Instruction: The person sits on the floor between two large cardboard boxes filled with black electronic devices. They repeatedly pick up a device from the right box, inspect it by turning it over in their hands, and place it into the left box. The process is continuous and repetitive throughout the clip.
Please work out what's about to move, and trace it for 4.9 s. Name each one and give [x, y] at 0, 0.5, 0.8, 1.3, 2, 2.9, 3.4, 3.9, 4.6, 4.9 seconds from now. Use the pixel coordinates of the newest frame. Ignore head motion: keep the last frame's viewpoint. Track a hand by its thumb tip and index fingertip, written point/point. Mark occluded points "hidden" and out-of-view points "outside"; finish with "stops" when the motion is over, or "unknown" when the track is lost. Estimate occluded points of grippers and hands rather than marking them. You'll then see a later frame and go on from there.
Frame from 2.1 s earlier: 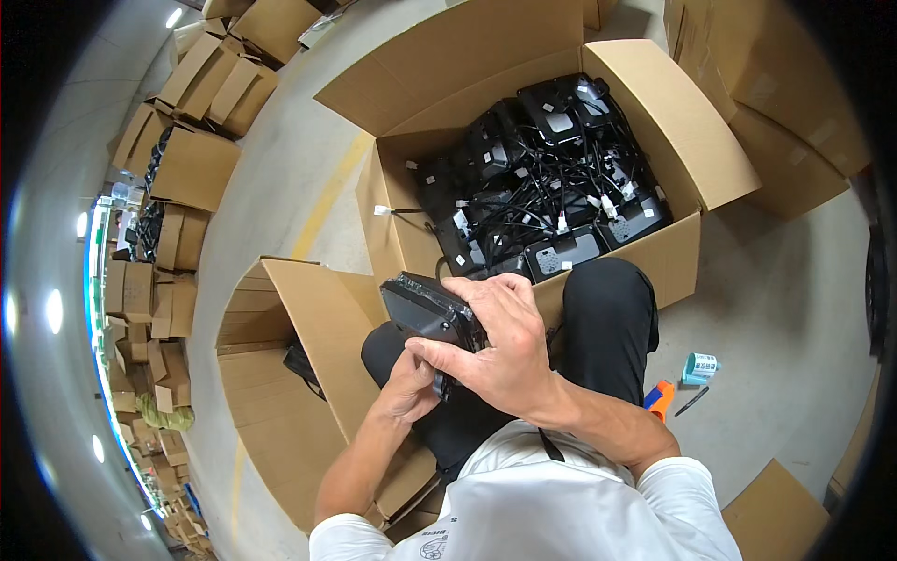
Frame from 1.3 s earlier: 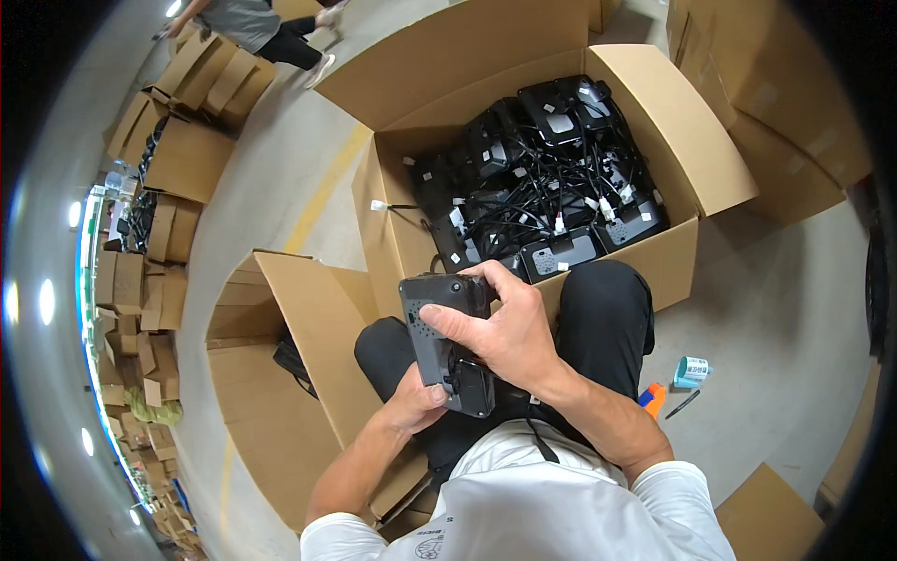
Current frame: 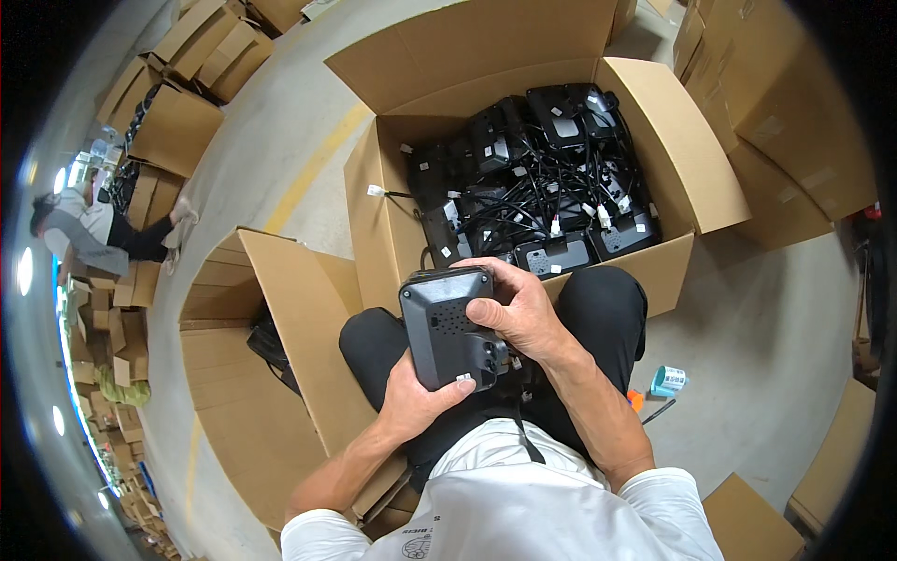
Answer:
black display unit with cable: [448, 328] [459, 331] [456, 335] [452, 334] [438, 306] hidden hidden hidden hidden hidden
black display unit with cable: hidden hidden hidden hidden [499, 263] [528, 245] [527, 298] [327, 293] [420, 302] [467, 307]
black display unit with cable: hidden hidden hidden hidden hidden [294, 382] [298, 383] [247, 364] [351, 353] [386, 364]
left hand: [471, 384]/[449, 343] [477, 381]/[456, 345] [465, 374]/[459, 354] [450, 369]/[465, 350] [453, 343]/[439, 317] outside [324, 400]/[311, 407] [229, 385]/[230, 377] [304, 408]/[299, 335] [349, 411]/[334, 332]
right hand: [470, 308]/[455, 271] [478, 303]/[465, 273] [473, 300]/[464, 277] [471, 295]/[461, 281] [486, 293]/[501, 257] [539, 232]/[529, 230] [548, 284]/[535, 265] [360, 324]/[343, 291] [391, 382]/[413, 268] [414, 388]/[426, 289]

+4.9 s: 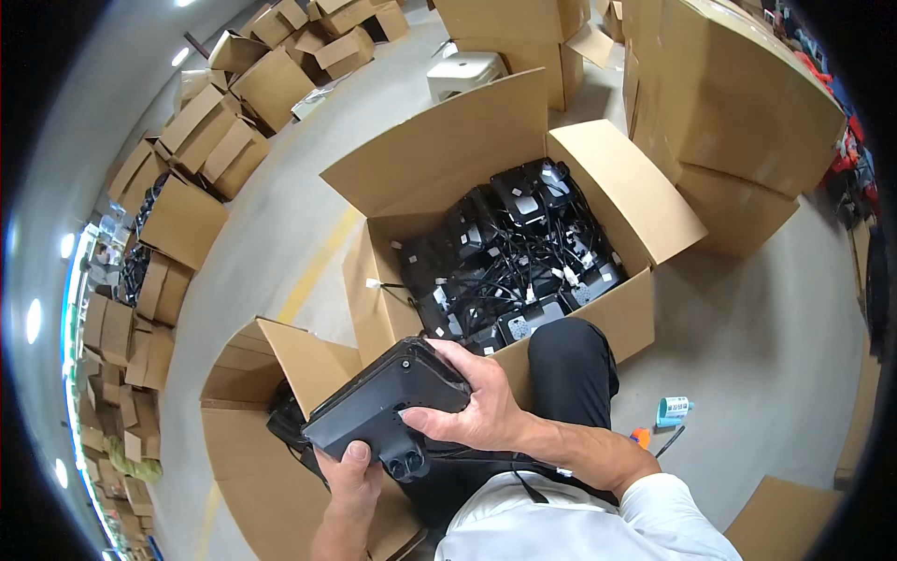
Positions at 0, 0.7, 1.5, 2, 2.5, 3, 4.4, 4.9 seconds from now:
black display unit with cable: [385, 407] [385, 238] [445, 241] [447, 243] hidden hidden hidden hidden
black display unit with cable: hidden hidden hidden hidden hidden hidden [268, 482] [331, 439]
left hand: [358, 442]/[345, 392] [370, 250]/[378, 246] [439, 247]/[448, 247] [441, 248]/[454, 251] [428, 235]/[435, 244] [332, 473]/[336, 485] [230, 482]/[235, 468] [161, 467]/[176, 471]
right hand: [405, 417]/[409, 347] [425, 292]/[424, 286] [490, 240]/[483, 212] [485, 244]/[482, 211] [489, 241]/[467, 216] [569, 271]/[570, 251] [289, 479]/[284, 459] [345, 434]/[344, 431]

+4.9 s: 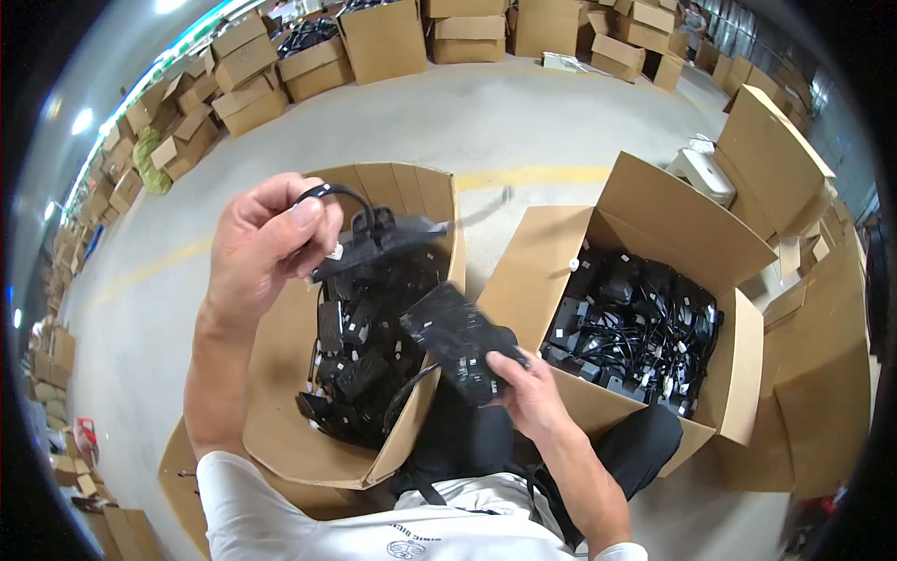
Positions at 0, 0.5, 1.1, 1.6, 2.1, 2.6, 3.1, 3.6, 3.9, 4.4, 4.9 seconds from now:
black display unit with cable: [462, 344] [458, 277] [478, 314] [492, 322] [506, 365] [527, 336] [540, 346] [535, 341] [532, 339] [561, 343] [597, 336]
black display unit with cable: [378, 247] [470, 327] [453, 351] [485, 354] [523, 351] [526, 366] [537, 366] [520, 383] [516, 383] [489, 381] hidden
left hand: [305, 206]/[313, 228] [364, 308]/[377, 297] [410, 310]/[413, 292] [469, 349]/[453, 312] [493, 346]/[474, 310] [530, 389]/[521, 327] [537, 395]/[539, 331] [542, 377]/[527, 336] [525, 405]/[517, 348] [495, 391]/[488, 364] [167, 457]/[151, 456]
right hand: [490, 354]/[477, 347] [498, 343]/[482, 332] [532, 339]/[510, 339] [511, 365]/[521, 340] [509, 394]/[564, 366] [541, 379]/[569, 334] [541, 387]/[556, 340] [543, 379]/[544, 355] [549, 396]/[558, 353] [542, 387]/[560, 367] [620, 337]/[620, 331]

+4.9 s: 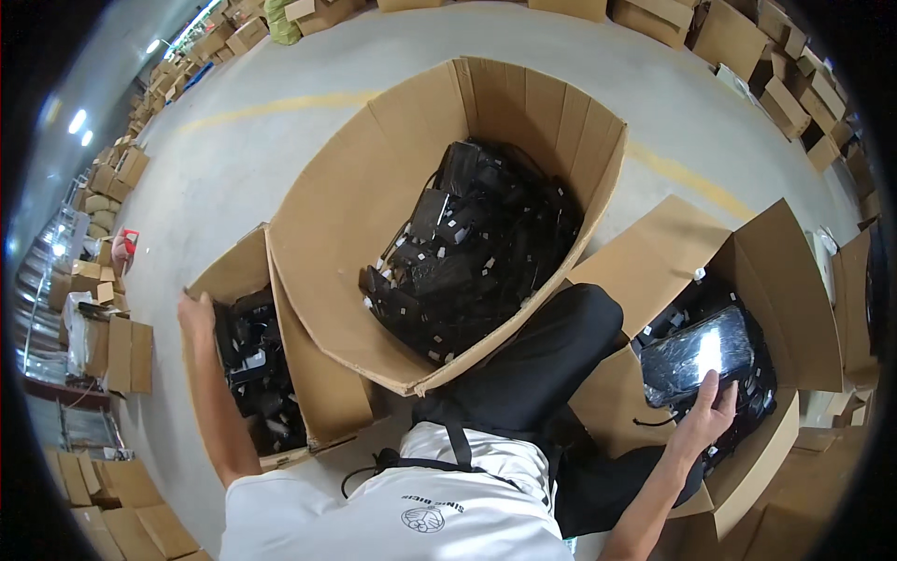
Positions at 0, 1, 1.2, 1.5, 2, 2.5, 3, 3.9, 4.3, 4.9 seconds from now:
black display unit with cable: [697, 356] [706, 364] [734, 311] [759, 376] [750, 399] [741, 419] [712, 404] [709, 415] [708, 419] [688, 382]
black display unit with cable: hidden [473, 218] [625, 319] [732, 384] [746, 415] [719, 438] [692, 426] [687, 423] [664, 389] hidden
left hand: [202, 281]/[186, 276] [459, 241]/[477, 222] [592, 322]/[646, 304] [742, 392]/[782, 344] [737, 432]/[755, 360] [710, 455]/[730, 404] [675, 424]/[689, 370] [668, 427]/[677, 375] [638, 425]/[644, 362] [205, 330]/[201, 332]
right hand: [716, 370]/[716, 364] [724, 384]/[726, 367] [747, 343]/[748, 316] [738, 416]/[749, 365] [750, 465]/[751, 407] [730, 476]/[730, 436] [703, 450]/[721, 431] [694, 451]/[714, 419] [663, 424]/[675, 416] [701, 393]/[701, 382]

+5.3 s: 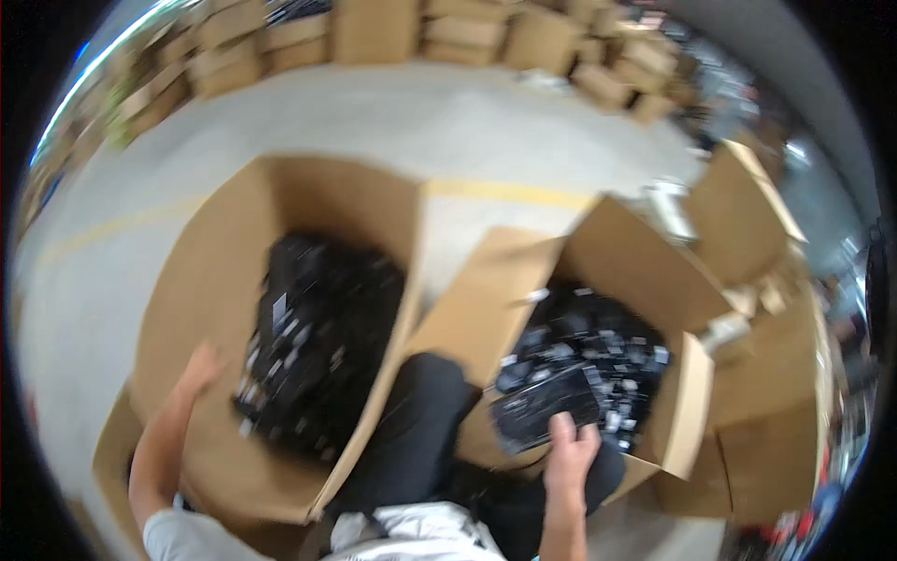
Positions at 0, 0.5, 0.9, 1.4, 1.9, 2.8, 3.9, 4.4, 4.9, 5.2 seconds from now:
black display unit with cable: [547, 408] [572, 428] [541, 379] [566, 423] [544, 422] [550, 421] hidden hidden hidden hidden
black display unit with cable: hidden hidden [361, 265] [505, 406] [529, 459] [536, 457] [566, 290] hidden hidden hidden
left hand: [217, 365]/[211, 355] [254, 378]/[250, 381] [326, 301]/[320, 275] [484, 427]/[476, 377] [520, 483]/[495, 390] [527, 494]/[508, 404] [550, 286]/[539, 284] [544, 270]/[534, 259] [306, 394]/[291, 378] [297, 377]/[295, 362]
right hand: [556, 412]/[560, 402] [590, 439]/[588, 422] [546, 410]/[578, 387] [581, 467]/[615, 420] [590, 448]/[579, 406] [559, 448]/[546, 419] [578, 311]/[583, 296] [556, 324]/[557, 309] [580, 398]/[582, 375] [550, 387]/[550, 368]

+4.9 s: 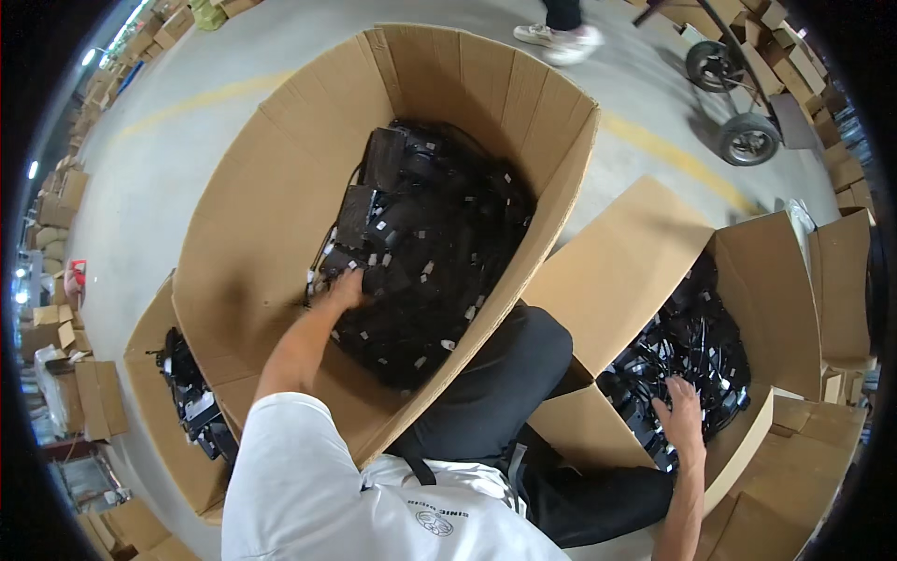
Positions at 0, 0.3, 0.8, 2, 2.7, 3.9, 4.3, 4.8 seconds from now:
black display unit with cable: hidden [361, 276] [566, 286] [710, 437] hidden [669, 436] [665, 446] [659, 458]
black display unit with cable: hidden hidden hidden [669, 443] [653, 448] [643, 459] [637, 457] [639, 474]
left hand: [377, 299]/[364, 277] [372, 286]/[373, 266] [473, 238]/[476, 235] [660, 475]/[673, 368] [641, 400]/[649, 386] [631, 480]/[645, 423] [656, 453]/[651, 392] [616, 502]/[662, 440]
right hand: [660, 405]/[672, 382] [645, 391]/[653, 370] [596, 310]/[619, 278] [662, 477]/[691, 422] [716, 482]/[690, 437] [649, 483]/[675, 439] [606, 480]/[639, 499] [622, 499]/[669, 447]

